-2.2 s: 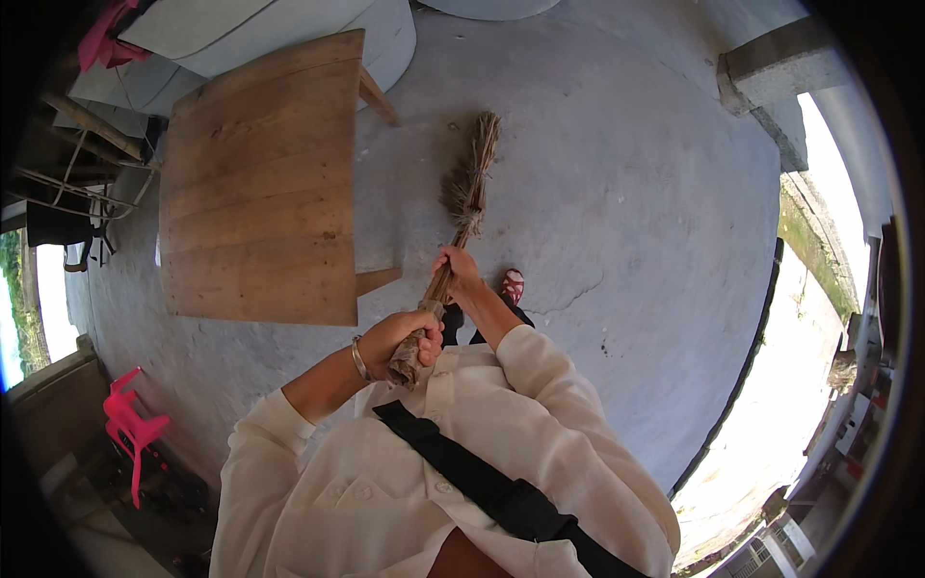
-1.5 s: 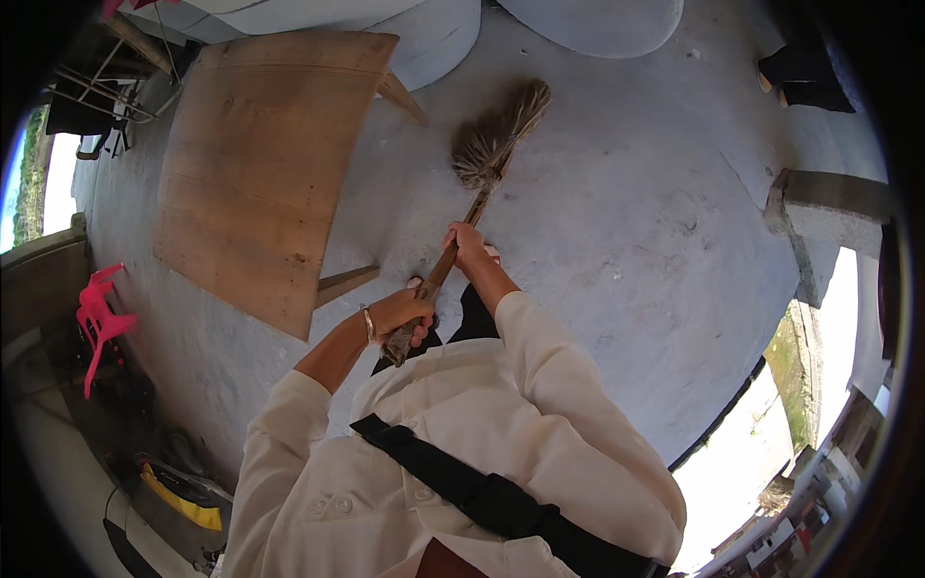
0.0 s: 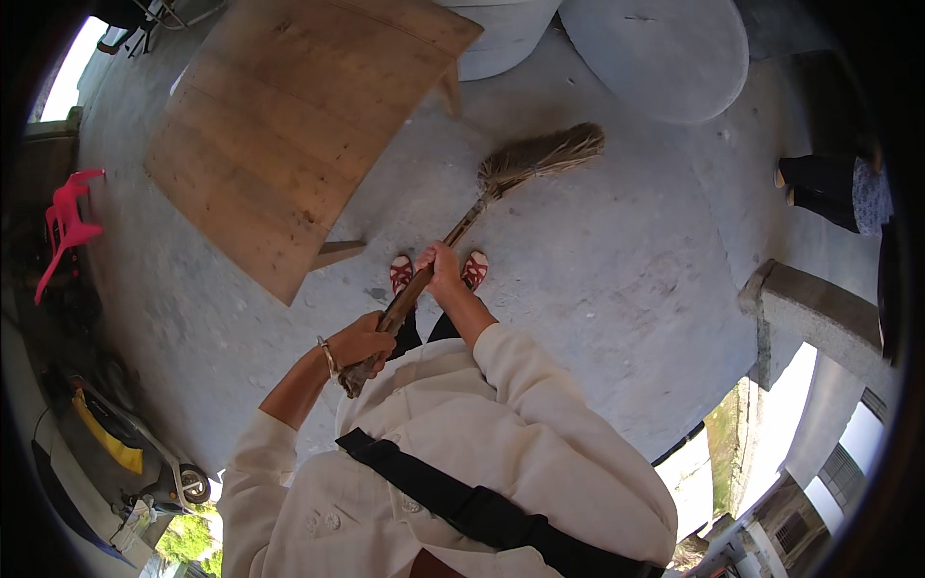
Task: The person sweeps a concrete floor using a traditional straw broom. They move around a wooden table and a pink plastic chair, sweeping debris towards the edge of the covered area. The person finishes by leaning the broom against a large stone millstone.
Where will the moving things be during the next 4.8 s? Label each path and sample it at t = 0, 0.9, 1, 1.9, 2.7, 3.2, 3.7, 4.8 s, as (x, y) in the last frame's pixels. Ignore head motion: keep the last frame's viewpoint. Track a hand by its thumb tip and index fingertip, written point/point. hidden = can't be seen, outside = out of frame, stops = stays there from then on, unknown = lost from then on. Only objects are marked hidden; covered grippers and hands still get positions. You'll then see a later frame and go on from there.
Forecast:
straw broom with wooden handle: (483, 201) (507, 207) (542, 228) (598, 330) (707, 259) (723, 216) (743, 193) (735, 276)
left hand: (394, 343)/(388, 344) (475, 329)/(466, 333) (490, 342)/(481, 344) (544, 361)/(539, 357) (683, 301)/(677, 300) (716, 259)/(715, 260) (727, 223)/(726, 222) (733, 241)/(735, 234)
right hand: (428, 242)/(436, 252) (465, 228)/(470, 238) (492, 246)/(496, 256) (550, 295)/(551, 303) (655, 227)/(652, 232) (682, 203)/(680, 204) (703, 178)/(701, 180) (705, 231)/(703, 231)

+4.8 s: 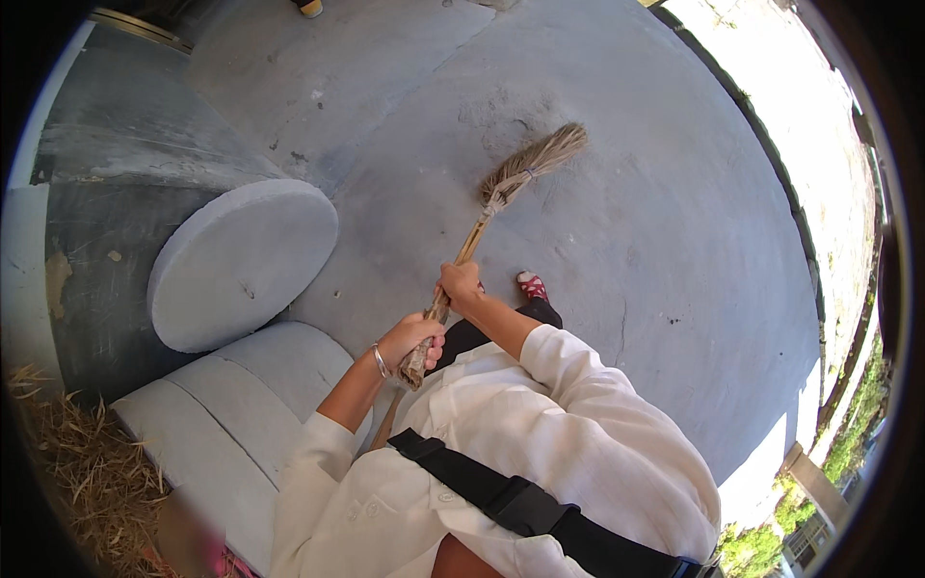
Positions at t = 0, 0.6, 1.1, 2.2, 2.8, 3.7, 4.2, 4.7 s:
straw broom with wooden handle: (486, 218) (529, 227) (681, 268) (707, 318) (724, 331) (745, 244) (781, 265) (798, 293)
left hand: (444, 329)/(434, 336) (541, 314)/(538, 320) (644, 358)/(639, 362) (690, 386)/(689, 388) (704, 372)/(704, 375) (763, 280)/(765, 280) (784, 272)/(783, 271) (810, 281)/(810, 277)
right hand: (444, 267)/(445, 273) (498, 257)/(502, 260) (624, 290)/(624, 294) (654, 305)/(655, 310) (680, 311)/(680, 314) (706, 240)/(707, 243) (746, 250)/(747, 254) (771, 274)/(772, 275)

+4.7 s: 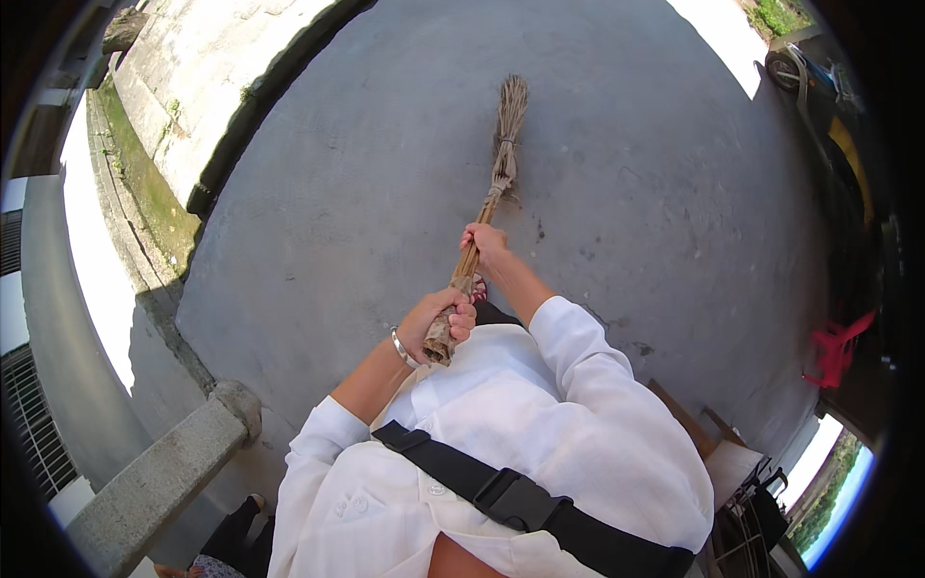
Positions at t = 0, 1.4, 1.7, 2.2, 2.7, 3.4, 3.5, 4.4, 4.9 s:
straw broom with wooden handle: (491, 202) (478, 156) (498, 108) (476, 91) (465, 26) outside outside outside outside
left hand: (465, 298)/(458, 303) (406, 75)/(402, 83) (389, 37)/(388, 44) (417, 9)/(412, 12) outside outside outside outside outside
right hand: (468, 226)/(470, 228) (445, 149)/(445, 147) (458, 111)/(452, 111) (451, 94)/(451, 93) (447, 49)/(439, 49) (458, 4)/(449, 5) (467, 12)/(460, 12) outside outside

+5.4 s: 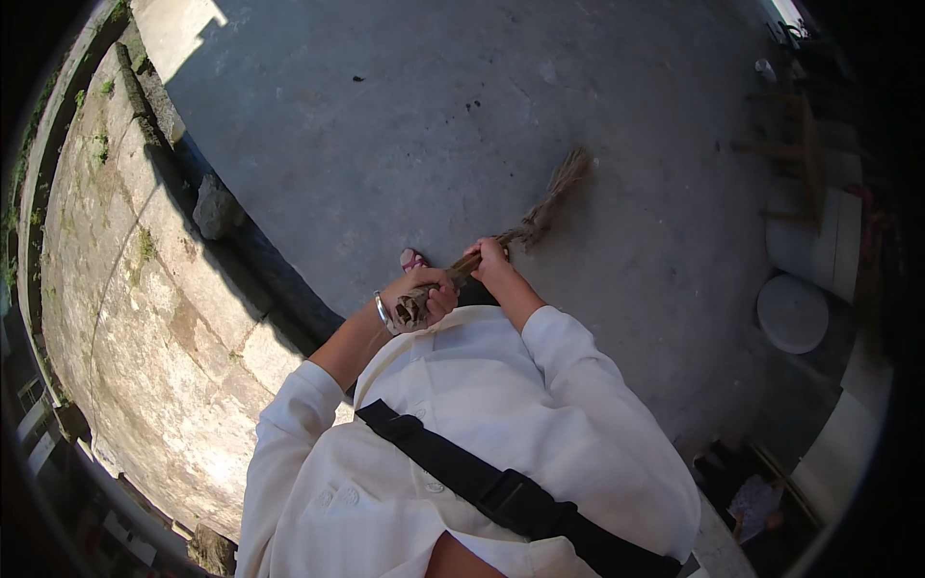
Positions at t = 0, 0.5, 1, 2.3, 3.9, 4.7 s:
straw broom with wooden handle: (519, 234) (477, 169) (412, 158) (332, 57) (249, 79) (208, 159)
left hand: (443, 279)/(447, 285) (424, 272)/(423, 275) (377, 261)/(374, 265) (250, 144)/(257, 147) (187, 170)/(194, 167) (140, 231)/(143, 233)
right hand: (473, 241)/(475, 242) (449, 190)/(451, 198) (402, 179)/(405, 186) (318, 114)/(317, 115) (266, 129)/(261, 134) (219, 196)/(217, 198)

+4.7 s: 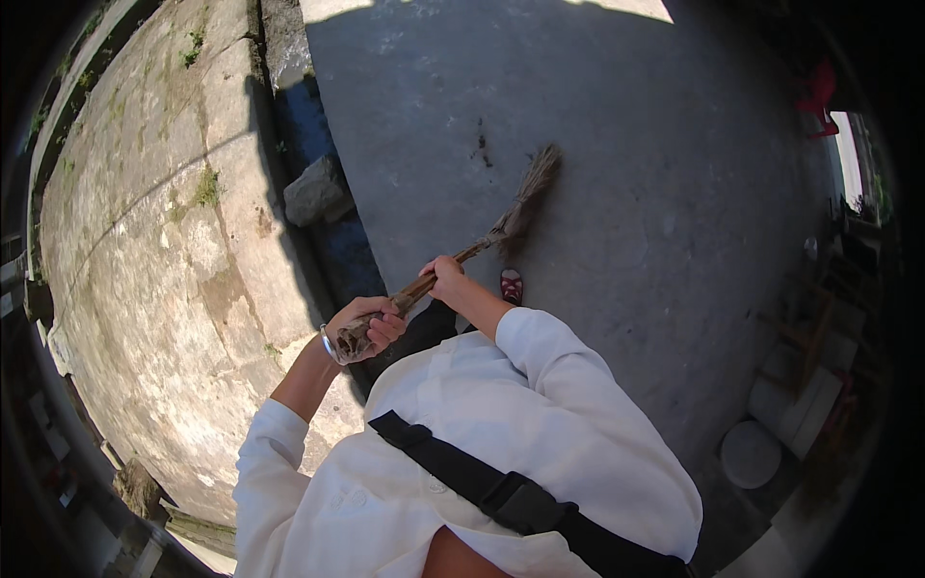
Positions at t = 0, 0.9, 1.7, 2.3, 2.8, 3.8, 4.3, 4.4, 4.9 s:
straw broom with wooden handle: (486, 243) (485, 147) (397, 23) outside outside outside outside outside outside
left hand: (391, 305)/(399, 312) (385, 179)/(389, 188) (289, 44)/(292, 50) outside/(228, 0) (195, 19)/(193, 23) outside outside outside outside
right hand: (434, 258)/(433, 260) (434, 172)/(432, 173) (364, 70)/(364, 71) (292, 8)/(288, 11) (262, 36)/(260, 37) outside outside outside outside

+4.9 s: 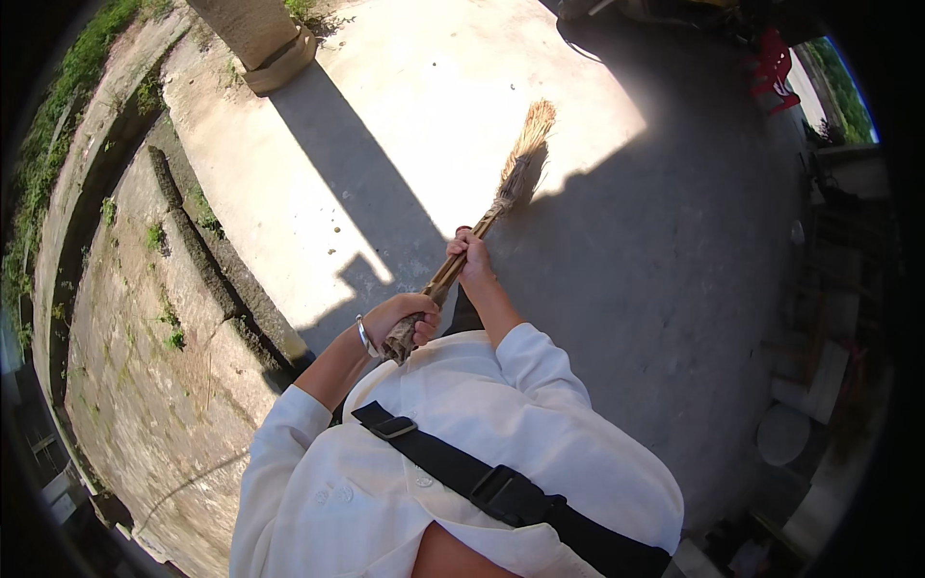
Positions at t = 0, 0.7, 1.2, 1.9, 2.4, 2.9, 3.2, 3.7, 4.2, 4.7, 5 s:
straw broom with wooden handle: (493, 212) (555, 108) (550, 97) (566, 89) (469, 88) (327, 239) (313, 326) (320, 306) (308, 260) (297, 224) (324, 221)
left hand: (437, 305)/(426, 310) (539, 123)/(535, 125) (526, 110)/(529, 111) (558, 112)/(554, 115) (452, 129)/(449, 138) (419, 321)/(420, 331) (386, 340)/(393, 346) (386, 375)/(391, 384) (373, 289)/(376, 295) (356, 265)/(359, 270) (360, 290)/(362, 297)
right hand: (462, 228)/(466, 237) (528, 135)/(534, 136) (524, 129)/(526, 128) (544, 122)/(553, 122) (442, 139)/(449, 141) (353, 307)/(359, 304) (350, 349)/(354, 349) (348, 335)/(353, 329) (339, 280)/(340, 277) (320, 249)/(322, 248) (337, 251)/(340, 257)

